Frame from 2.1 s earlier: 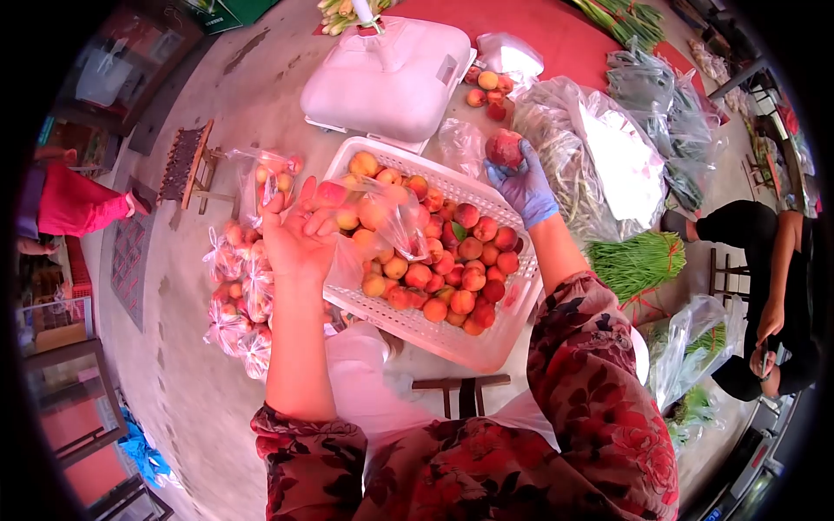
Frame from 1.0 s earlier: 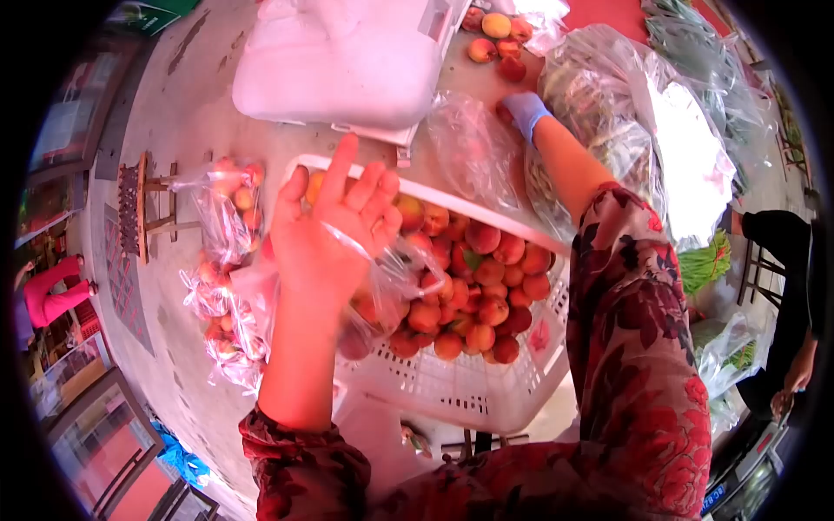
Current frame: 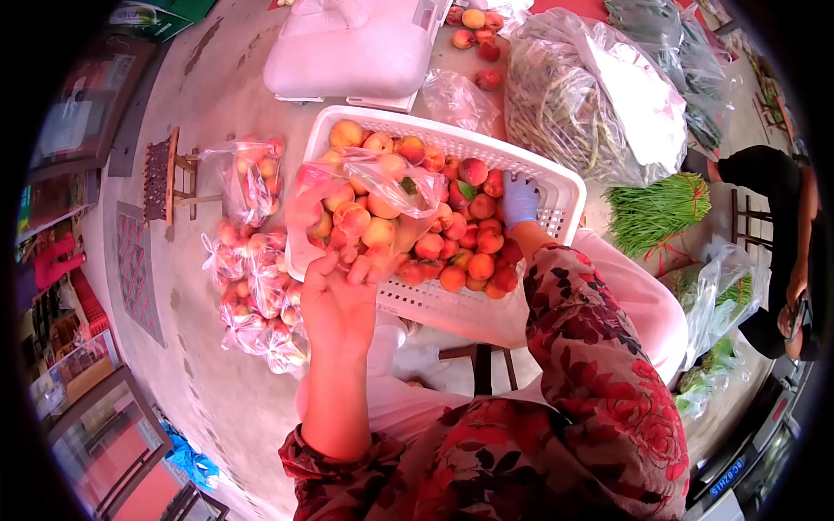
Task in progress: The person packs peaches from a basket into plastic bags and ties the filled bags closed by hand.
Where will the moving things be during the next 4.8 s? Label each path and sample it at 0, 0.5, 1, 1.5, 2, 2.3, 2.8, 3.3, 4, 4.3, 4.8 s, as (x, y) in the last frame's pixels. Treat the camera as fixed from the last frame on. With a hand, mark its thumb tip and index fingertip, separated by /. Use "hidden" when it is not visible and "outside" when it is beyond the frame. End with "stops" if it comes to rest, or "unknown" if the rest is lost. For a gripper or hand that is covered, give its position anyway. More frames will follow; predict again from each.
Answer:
clear plastic bag of peaches: (365, 208) (335, 224) (317, 261) (280, 288) (294, 276) (301, 259) (350, 188) (365, 161) (304, 274) (287, 290) (302, 291)
red peach: hidden hidden (476, 239) (408, 307) (432, 267) (424, 223) (475, 80) (484, 96) stops
pale orange peach: hidden hidden (470, 209) (341, 284) (333, 275) (350, 235) (371, 158) (377, 150) (349, 203) hidden hidden
left hand: (329, 256)/(337, 240) (298, 283)/(309, 266) (331, 276)/(337, 266) (306, 266)/(334, 240) (291, 256)/(318, 242) (304, 223)/(337, 202) (335, 157)/(374, 143) (341, 148)/(378, 135) (255, 294)/(290, 298) (247, 296)/(275, 311) (208, 306)/(242, 317)
right hand: (510, 188)/(510, 174) (503, 188)/(496, 170) (485, 224)/(461, 214) (386, 305)/(364, 299) (434, 276)/(404, 267) (441, 218)/(404, 210) (475, 62)/(474, 71) (486, 88)/(482, 88) (340, 191)/(328, 183) (330, 255)/(325, 221) (372, 145)/(366, 164)

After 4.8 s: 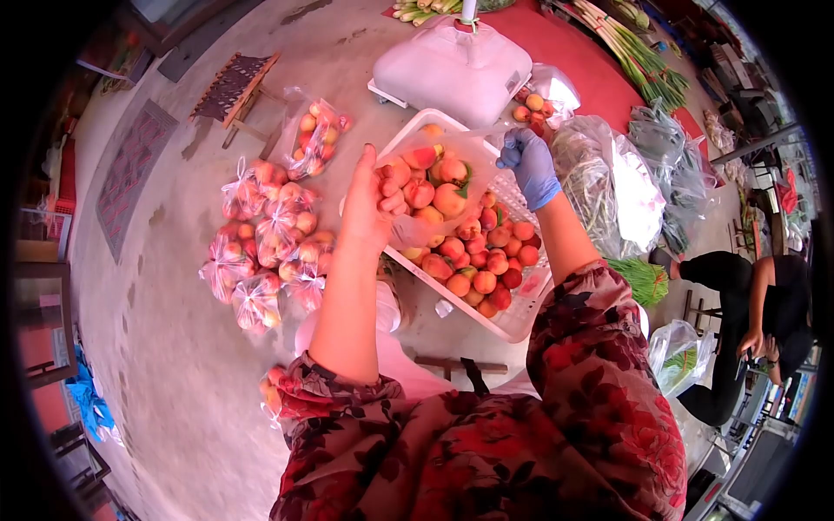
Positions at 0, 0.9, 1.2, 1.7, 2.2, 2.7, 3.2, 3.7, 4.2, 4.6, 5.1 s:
clear plastic bag of peaches: (433, 189) (550, 265) (553, 270) (547, 264) (514, 253) (525, 251) (515, 257) (518, 247) (500, 252) (366, 301) (269, 425)
left hand: (367, 148)/(391, 173) (550, 240)/(556, 238) (537, 258)/(546, 243) (535, 252)/(535, 253) (484, 253)/(485, 247) (517, 261)/(512, 236) (481, 249)/(484, 253) (510, 258)/(504, 253) (544, 244)/(535, 245) (571, 399)/(511, 420) (273, 412)/(270, 416)
right hand: (514, 133)/(506, 141) (575, 237)/(557, 228) (557, 256)/(544, 262) (541, 271)/(538, 277) (542, 249)/(541, 256) (529, 250)/(523, 258) (539, 243)/(534, 252) (528, 245)/(526, 246) (533, 248)/(540, 232) (575, 254)/(581, 186) (285, 405)/(270, 393)

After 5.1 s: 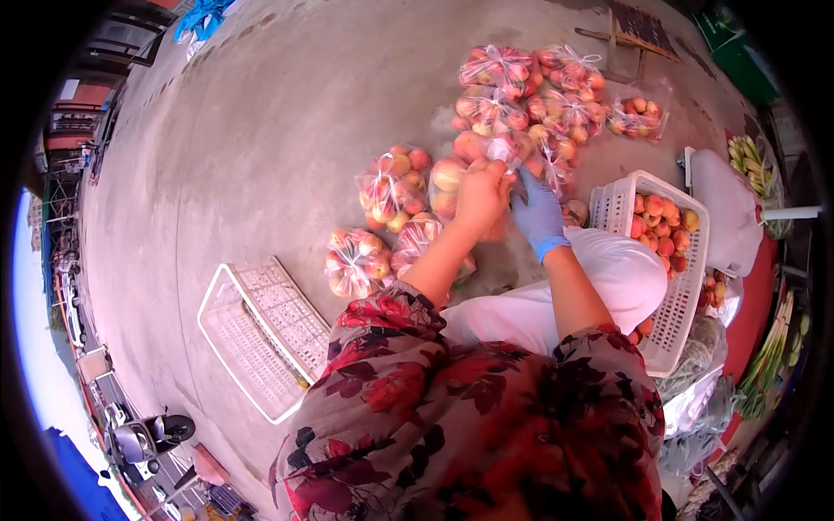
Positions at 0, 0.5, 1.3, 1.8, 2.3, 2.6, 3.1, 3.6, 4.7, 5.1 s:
clear plastic bag of peaches: (476, 176) (395, 254) (698, 461) outside (531, 507) (494, 484) (468, 460) (471, 454) hidden hidden
left hand: (511, 177)/(502, 175) (405, 238)/(398, 244) (722, 472)/(728, 452) outside (527, 508)/(530, 507) (509, 510)/(509, 507) (528, 515)/(514, 500) (559, 511)/(541, 502) (720, 281)/(716, 298) (725, 258)/(719, 273)
right hand: (515, 188)/(519, 167) (430, 242)/(425, 228) (686, 496)/(722, 478) (616, 516)/(613, 516) (528, 499)/(530, 499) (485, 486)/(485, 485) (459, 463)/(457, 460) (474, 454)/(468, 452) (704, 410)/(706, 399) (666, 352)/(665, 345)

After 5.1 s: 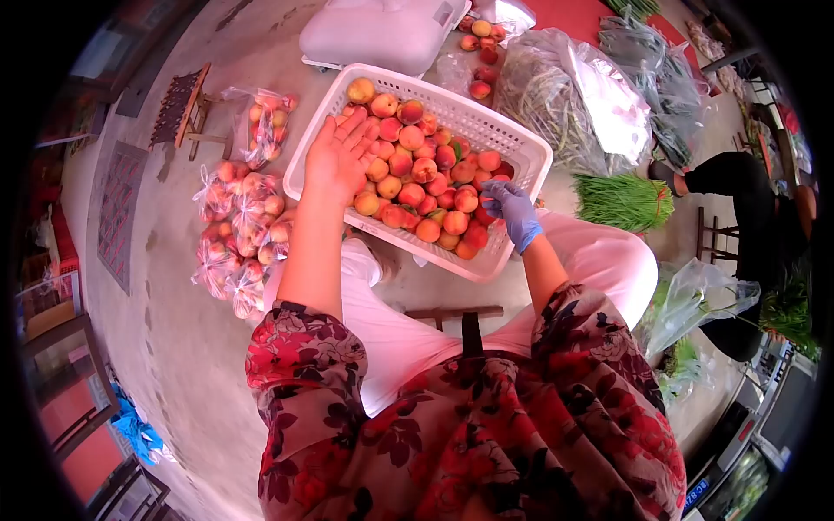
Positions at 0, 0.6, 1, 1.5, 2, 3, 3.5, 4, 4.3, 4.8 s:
clear plastic bag: hidden hidden (594, 88) (575, 79) (554, 76) (460, 121) (438, 122) (450, 90) (463, 98) (407, 118)
left hand: (331, 118)/(363, 116) (470, 109)/(478, 113) (578, 104)/(581, 107) (569, 104)/(568, 109) (524, 50)/(529, 54) (411, 92)/(383, 92) (403, 86)/(402, 85) (334, 77)/(334, 83) (404, 107)/(367, 68) (296, 101)/(291, 91)
right hand: (495, 185)/(484, 185) (594, 104)/(597, 112) (599, 113)/(605, 115) (586, 132)/(587, 122) (588, 127)/(617, 103) (480, 93)/(470, 98) (458, 101)/(460, 107) (581, 54)/(566, 56) (531, 54)/(518, 59) (529, 89)/(529, 81)

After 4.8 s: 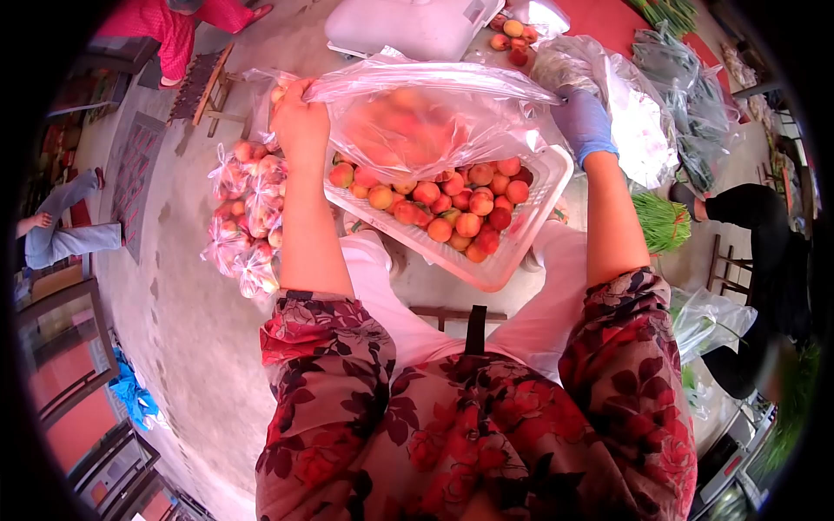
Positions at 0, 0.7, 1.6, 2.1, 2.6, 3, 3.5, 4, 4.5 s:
clear plastic bag: (424, 117) (425, 139) (411, 128) (398, 146) (379, 149) (397, 182) (364, 170) (359, 162) (359, 167)
pair of red-yellow peaches: hidden hidden (481, 196) (491, 168) (388, 147) (413, 177) hidden hidden hidden
left hand: (309, 92)/(305, 81) (358, 102)/(348, 90) (356, 131)/(349, 133) (334, 155)/(323, 155) (322, 161)/(332, 166) (335, 188)/(340, 190) (304, 165)/(310, 164) (304, 163)/(309, 161) (307, 164)/(315, 159)
right hand: (555, 98)/(555, 89) (490, 100)/(491, 98) (469, 228)/(469, 208) (528, 163)/(490, 151) (376, 169)/(393, 150) (419, 205)/(415, 193) (382, 97)/(392, 92) (383, 85)/(394, 85) (379, 83)/(370, 93)

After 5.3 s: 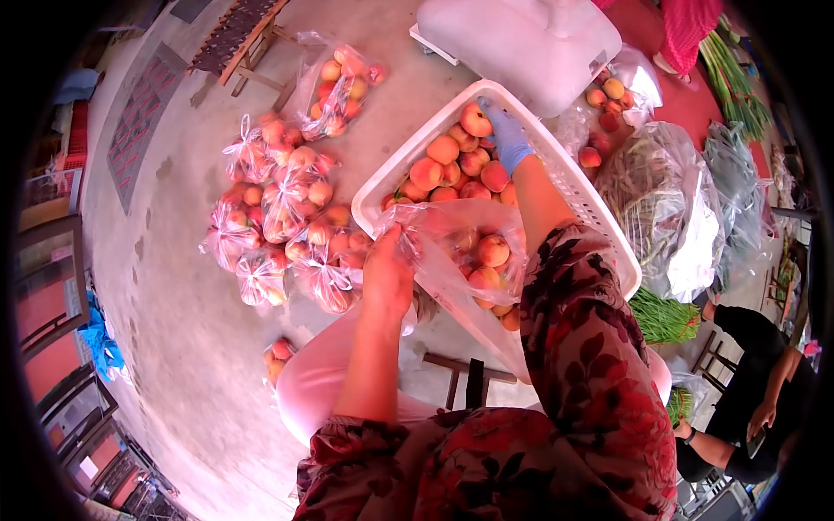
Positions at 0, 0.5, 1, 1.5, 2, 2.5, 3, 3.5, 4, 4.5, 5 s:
clear plastic bag: (463, 257) (492, 278) (491, 278) (561, 354) (552, 314) (545, 313) (548, 291) (542, 312) (518, 309) (529, 287) (516, 315)
pair of orange-red peaches: (477, 120) (486, 257) hidden hidden hidden hidden hidden hidden hidden hidden hidden
pair of orange-red peaches: hidden hidden hidden hidden hidden hidden (502, 225) (539, 300) (503, 303) hidden hidden
pair of red peaches: hidden hidden hidden hidden hidden hidden hidden hidden hidden (444, 218) (529, 299)
left hand: (395, 228)/(398, 223) (410, 234)/(415, 226) (413, 239)/(420, 245) (463, 318)/(480, 318) (477, 317)/(479, 318) (482, 297)/(486, 299) (479, 296)/(486, 295) (473, 293)/(489, 295) (452, 290)/(468, 291) (447, 288)/(459, 279) (450, 291)/(466, 291)
right hand: (489, 99)/(485, 103) (508, 243)/(485, 235) (560, 267)/(583, 256) (673, 326)/(663, 318) (627, 269)/(626, 263) (543, 255)/(550, 233) (501, 239)/(492, 206) (543, 306)/(544, 266) (493, 283)/(493, 273) (431, 232)/(453, 208) (576, 288)/(527, 275)

